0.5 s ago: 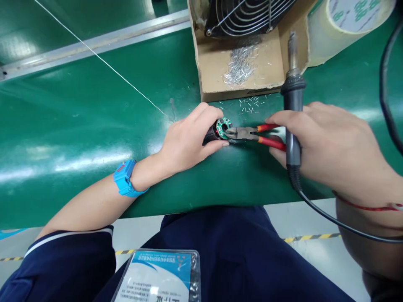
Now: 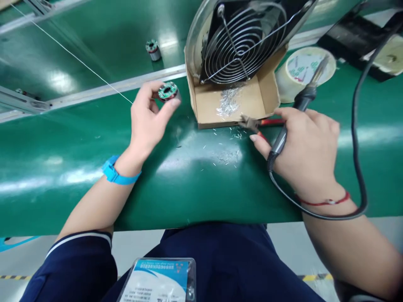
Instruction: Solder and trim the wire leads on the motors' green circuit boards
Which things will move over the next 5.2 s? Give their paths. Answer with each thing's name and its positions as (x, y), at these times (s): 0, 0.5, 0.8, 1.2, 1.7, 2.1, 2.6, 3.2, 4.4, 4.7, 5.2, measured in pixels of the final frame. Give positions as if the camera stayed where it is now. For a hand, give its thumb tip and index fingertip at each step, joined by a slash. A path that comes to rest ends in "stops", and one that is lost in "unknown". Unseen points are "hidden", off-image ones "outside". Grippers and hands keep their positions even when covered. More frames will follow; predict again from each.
black and grey soldering iron: (296, 113) (307, 116) (314, 118) (318, 125) (281, 146) (276, 152) (252, 144) (296, 163) (284, 163) (291, 145) (300, 121)
red-handled wire cutters: (261, 128) (260, 133) (260, 133) (260, 133) (260, 133) (260, 133) (260, 133) (260, 133) (260, 133) (260, 133) (253, 139)
thin silver solder wire: (104, 82) (100, 52) (81, 68) (106, 84) (131, 115) (140, 125) (138, 114) (154, 92) (153, 118) stops
small motor with green circuit board: (168, 92) (156, 67) (146, 47) stops
small motor with green circuit board: (153, 49) (153, 49) (129, 45) (170, 119) (229, 160) (234, 169) (224, 155) (220, 147) (221, 147) (222, 147) (222, 151)
left hand: (180, 100)/(172, 88) (167, 54)/(153, 37) (140, 65)/(133, 49) (174, 131)/(175, 114) (231, 174)/(233, 150) (237, 186)/(237, 159) (221, 163)/(224, 148) (200, 151)/(214, 137) (213, 156)/(224, 138) (215, 157)/(228, 141) (213, 160)/(233, 145)

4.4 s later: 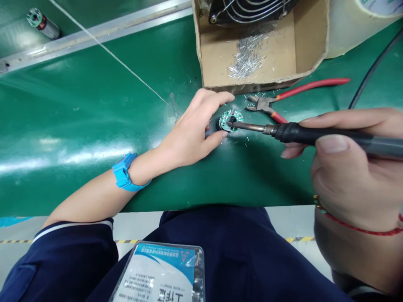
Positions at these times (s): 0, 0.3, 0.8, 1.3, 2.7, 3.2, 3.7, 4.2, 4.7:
black and grey soldering iron: (324, 138) (334, 113) (347, 81) (349, 89) (320, 128) (306, 125) (321, 104) (330, 91) (332, 86)
red-handled wire cutters: (278, 106) (278, 106) (278, 107) (296, 123) (274, 108) stops
thin silver solder wire: (139, 78) (140, 75) (139, 74) (137, 79) (137, 77) (141, 82) (116, 55) outside outside
small motor with green circuit board: (230, 121) (230, 122) (231, 126) (231, 124) (220, 118) (218, 118) (220, 114) outside outside
left hand: (218, 133)/(234, 109) (220, 135)/(239, 113) (217, 138)/(246, 118) (232, 141)/(233, 119) (216, 132)/(230, 110) (222, 130)/(229, 109) (217, 136)/(225, 111) outside (148, 15)/outside

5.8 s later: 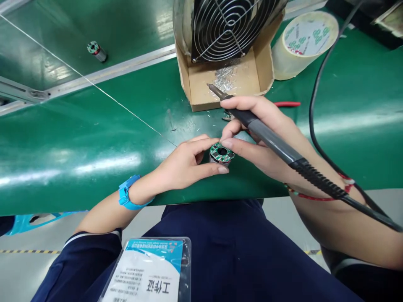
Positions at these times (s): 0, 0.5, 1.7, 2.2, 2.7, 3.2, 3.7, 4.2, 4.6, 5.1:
black and grey soldering iron: (261, 131) (239, 115) (277, 150) (271, 139) (270, 133) (284, 118) (294, 107) (258, 131) (281, 95) (304, 95)
red-handled wire cutters: (242, 120) (242, 120) (242, 120) (242, 120) (242, 120) (242, 120) (266, 122) (245, 141) (256, 106) (278, 107)
thin silver solder wire: (135, 116) (137, 96) (133, 103) (139, 109) (144, 111) (143, 108) (141, 110) (138, 110) (67, 58) (64, 48)
small motor with green circuit board: (221, 154) (214, 130) (209, 132) (209, 132) (209, 132) (209, 133) (206, 135) (202, 134) (135, 52) (111, 48)
left hand: (231, 172)/(230, 152) (212, 142)/(216, 128) (190, 137)/(194, 139) (193, 139)/(198, 140) (204, 142)/(211, 126) (207, 144)/(215, 125) (213, 147)/(214, 129) (211, 146)/(208, 130) (149, 65)/(143, 57) (133, 46)/(113, 16)
right hand: (224, 142)/(222, 108) (209, 140)/(217, 105) (253, 150)/(259, 132) (254, 138)/(252, 127) (256, 130)/(254, 124) unknown

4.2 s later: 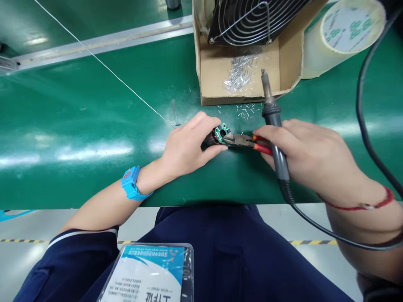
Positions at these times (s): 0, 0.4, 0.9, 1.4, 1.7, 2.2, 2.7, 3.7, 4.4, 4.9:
black and grey soldering iron: (275, 134) (303, 95) (330, 98) (328, 102) (339, 124) (307, 126) (302, 126) (287, 134) (295, 137) (317, 122)
red-handled wire cutters: (253, 142) (267, 105) (287, 108) stops
thin silver solder wire: (139, 96) (39, 9) outside (81, 54) (98, 76) (129, 91) (136, 97) (136, 80) (150, 82) (147, 96)
small motor with green circuit board: (220, 134) (140, 14) (107, 0) outside stops
small motor with green circuit board: (173, 3) (173, 3) (173, 3) (162, 69) (201, 124) (256, 148) (255, 149) (224, 125) stops
left hand: (221, 145)/(220, 127) (154, 39)/(147, 27) (132, 12)/outside (167, 88)/(165, 67) (200, 139)/(203, 119) (242, 170)/(251, 140) (243, 170)/(249, 142) (196, 130)/(209, 123) (204, 131)/(219, 121) (220, 134)/(226, 118)
right hand: (260, 146)/(254, 135) (262, 116)/(282, 92) (309, 93)/(317, 71) (305, 97)/(324, 69) (284, 125)/(315, 74) (248, 135)/(259, 83) (247, 135)/(261, 98) (251, 134)/(253, 99) (294, 131)/(282, 121) unknown

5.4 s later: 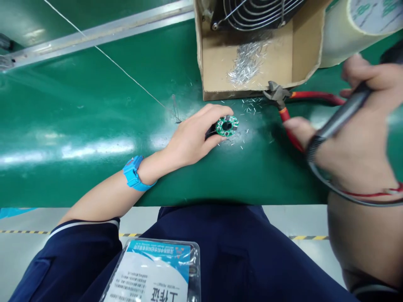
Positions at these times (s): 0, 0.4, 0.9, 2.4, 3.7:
black and grey soldering iron: (356, 101) (339, 113) (302, 128) (333, 98) (345, 84)
red-handled wire cutters: (291, 102) (292, 127) (265, 134) (269, 112) (269, 112)
small motor with green circuit board: (226, 127) (236, 130) (237, 139) hidden hidden
left hand: (219, 135)/(233, 117) (234, 143)/(232, 123) (233, 145)/(231, 123) (102, 19)/(113, 25) (127, 27)/(133, 30)
right hand: (284, 130)/(346, 65) (289, 142)/(298, 114) (277, 141)/(276, 127) (326, 72)/(324, 43) (330, 69)/(342, 40)

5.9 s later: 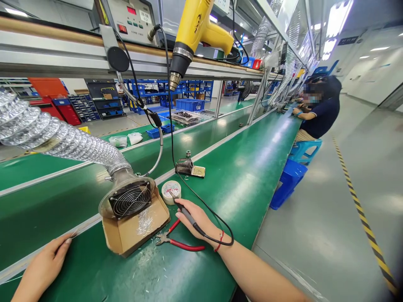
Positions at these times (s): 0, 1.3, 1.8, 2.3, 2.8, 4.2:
black and grey soldering iron: (188, 216) hidden hidden (192, 217) (194, 214) (164, 269)
small motor with green circuit board: (78, 215) (78, 215) (78, 215) (78, 215) (78, 250) outside
left hand: (68, 237)/(73, 234) (88, 238)/(86, 234) (87, 235)/(85, 234) unknown

